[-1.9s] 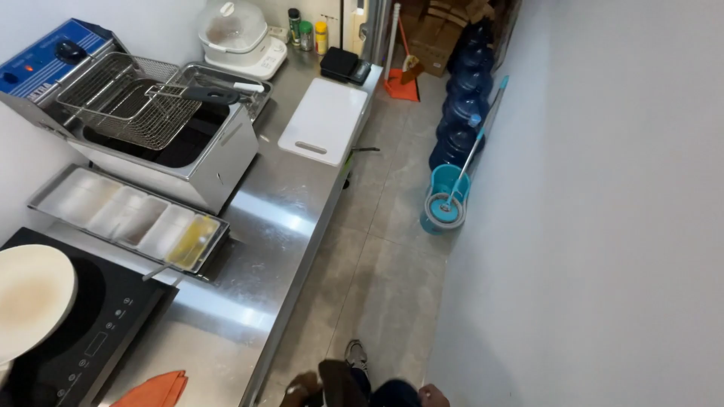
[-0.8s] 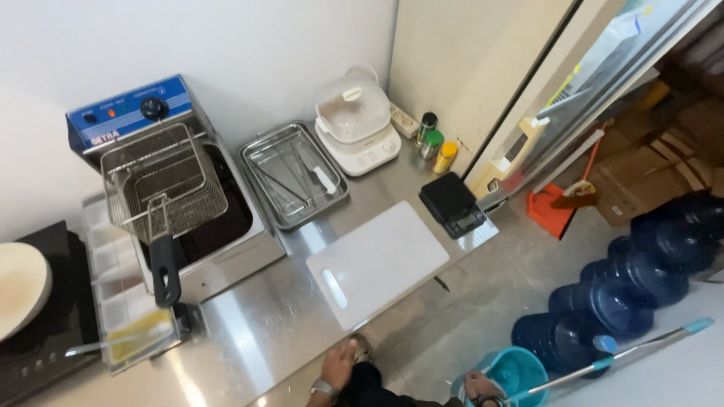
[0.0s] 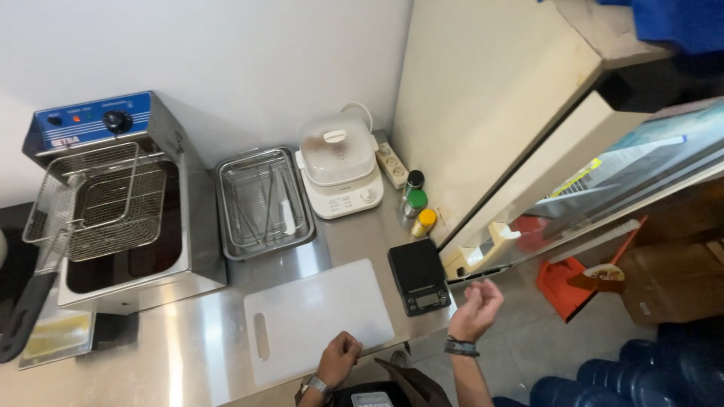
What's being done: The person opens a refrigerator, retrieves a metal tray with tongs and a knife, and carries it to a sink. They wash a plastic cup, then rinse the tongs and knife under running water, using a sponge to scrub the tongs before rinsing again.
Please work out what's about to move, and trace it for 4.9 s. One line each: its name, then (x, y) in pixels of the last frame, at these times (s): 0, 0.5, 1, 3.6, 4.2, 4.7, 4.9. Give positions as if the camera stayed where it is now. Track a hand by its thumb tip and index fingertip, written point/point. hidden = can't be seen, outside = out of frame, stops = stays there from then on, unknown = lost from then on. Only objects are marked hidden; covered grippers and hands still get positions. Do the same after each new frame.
glass refrigerator door with cream handle: (600, 192) (600, 186) (658, 215) (608, 284) (561, 202) (553, 206) (538, 222)
left hand: (361, 343)/(357, 351) (411, 356)/(411, 360) (425, 354)/(425, 359) (430, 351)/(429, 357) (391, 358)/(389, 363) (385, 353)/(384, 358) (349, 333)/(349, 337)
right hand: (474, 289)/(477, 281) (504, 252)/(476, 261) (538, 311)/(522, 323) (589, 370)/(564, 365) (492, 272)/(488, 260) (487, 272)/(487, 258) (488, 267)/(487, 259)

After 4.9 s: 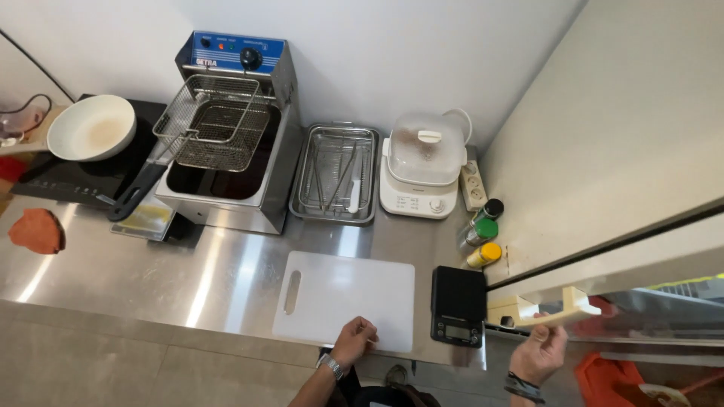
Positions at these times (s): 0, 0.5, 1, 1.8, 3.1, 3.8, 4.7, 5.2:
glass refrigerator door with cream handle: (622, 303) (577, 312) (577, 312) (577, 312) (577, 312) (577, 312) hidden hidden
metal tray with wire rack and knife: (336, 173) (336, 173) (336, 173) (336, 174) (335, 218) (290, 329) outside outside
metal tongs: (330, 179) (330, 169) (329, 168) (332, 171) (325, 218) (277, 336) outside outside
left hand: (373, 325)/(372, 328) (337, 196)/(328, 187) (330, 192)/(323, 191) (310, 224)/(298, 220) (296, 265)/(290, 257) (221, 398)/(230, 380) outside outside
right hand: (544, 324)/(544, 316) (456, 316)/(469, 313) (368, 248)/(365, 248) (357, 195)/(368, 188) (380, 246)/(377, 254) (341, 358)/(342, 384) (21, 379)/(37, 392) outside

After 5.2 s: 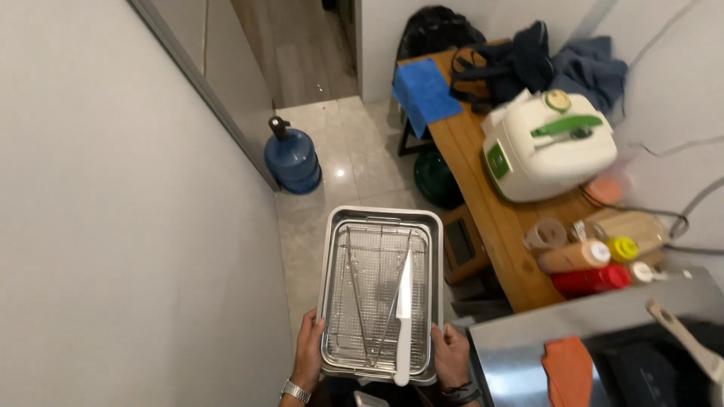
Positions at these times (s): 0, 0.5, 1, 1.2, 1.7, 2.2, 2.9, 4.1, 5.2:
metal tray with wire rack and knife: (381, 294) (343, 113) outside outside outside outside outside outside outside
metal tongs: (376, 302) (338, 109) outside outside outside outside outside outside outside
left hand: (321, 314)/(326, 304) (303, 140)/(308, 143) outside outside outside outside outside outside outside
right hand: (434, 318)/(447, 340) (387, 131)/(399, 136) outside/(359, 2) outside outside outside outside outside outside

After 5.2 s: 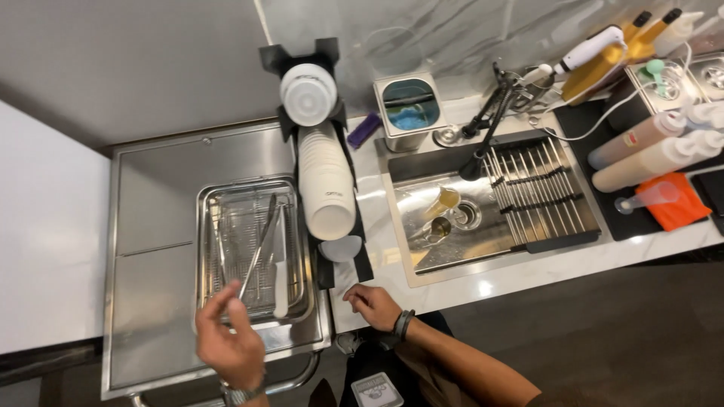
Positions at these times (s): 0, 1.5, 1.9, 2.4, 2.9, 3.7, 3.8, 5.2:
clear plastic measuring cup: (445, 202) (441, 205) (446, 205) (465, 199) (468, 208) (453, 200) (461, 188) (459, 204)
left hand: (239, 297)/(232, 287) (457, 214)/(447, 217) (451, 207)/(453, 211) (445, 210)/(448, 213) (454, 200)/(457, 213) (447, 196)/(445, 199) (452, 198)/(451, 202) (447, 200)/(444, 209)
right hand: (353, 293)/(347, 295) (486, 143)/(482, 140) (490, 200)/(482, 197) (480, 201)/(479, 182) (488, 222)/(483, 208) (493, 207)/(486, 205) (494, 205)/(487, 203) (480, 211)/(476, 195)

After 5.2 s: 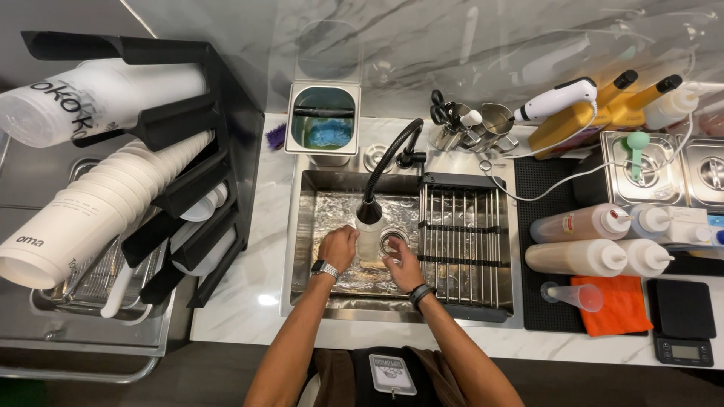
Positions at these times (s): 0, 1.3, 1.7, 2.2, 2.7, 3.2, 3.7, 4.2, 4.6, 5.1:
clear plastic measuring cup: (369, 240) (368, 235) (368, 225) (375, 235) (421, 220) (475, 204) (485, 202) stops
small stainless steel cup: (333, 252) (333, 252) (333, 252) (335, 251) (336, 250) (369, 228) (375, 222) (369, 227) (373, 236) (369, 231)
left hand: (356, 232)/(354, 239) (361, 232)/(359, 228) (355, 227)/(358, 224) (355, 234)/(357, 232) (350, 259)/(338, 237) (377, 243)/(370, 224) (385, 238)/(373, 218) (375, 244)/(369, 218) (379, 247)/(370, 220) (371, 247)/(368, 217)
right hand: (384, 255)/(390, 235) (363, 234)/(357, 230) (385, 240)/(367, 237) (379, 249)/(388, 223) (420, 234)/(432, 208) (474, 208)/(485, 185) (468, 237)/(478, 228) (472, 260)/(479, 249) (409, 237)/(404, 230) (385, 233)/(382, 222)

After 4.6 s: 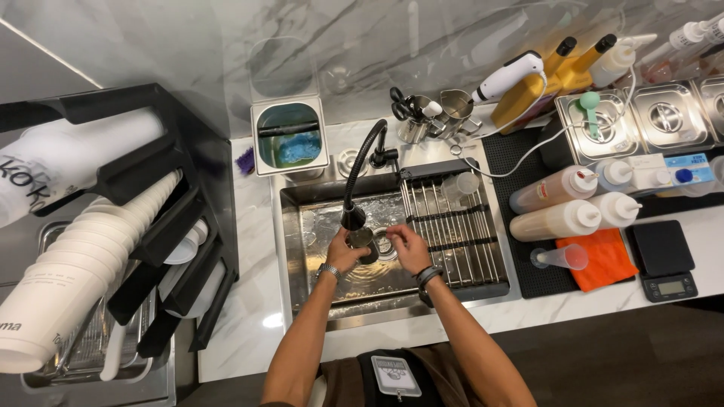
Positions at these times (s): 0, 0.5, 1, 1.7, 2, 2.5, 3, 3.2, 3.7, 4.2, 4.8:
small stainless steel cup: (361, 241) (356, 237) (350, 243) (373, 239) (367, 243) (360, 242) (347, 226) (358, 229) (362, 238) (351, 232) (355, 230)
left hand: (369, 251)/(355, 226) (361, 252)/(352, 224) (355, 259)/(346, 229) (366, 230)/(359, 233) (357, 228)/(360, 241) (371, 248)/(356, 229) (348, 246)/(349, 213) (369, 240)/(358, 211) (372, 253)/(360, 224) (352, 251)/(345, 219) (340, 227)/(343, 237)
right hand: (396, 235)/(389, 229) (372, 235)/(367, 225) (377, 237)/(368, 235) (388, 241)/(390, 230) (381, 245)/(381, 228) (380, 262)/(377, 248) (382, 260)/(376, 254) (382, 259)/(377, 254) (385, 262)/(378, 256) (387, 259)/(382, 253) (351, 235)/(358, 214)

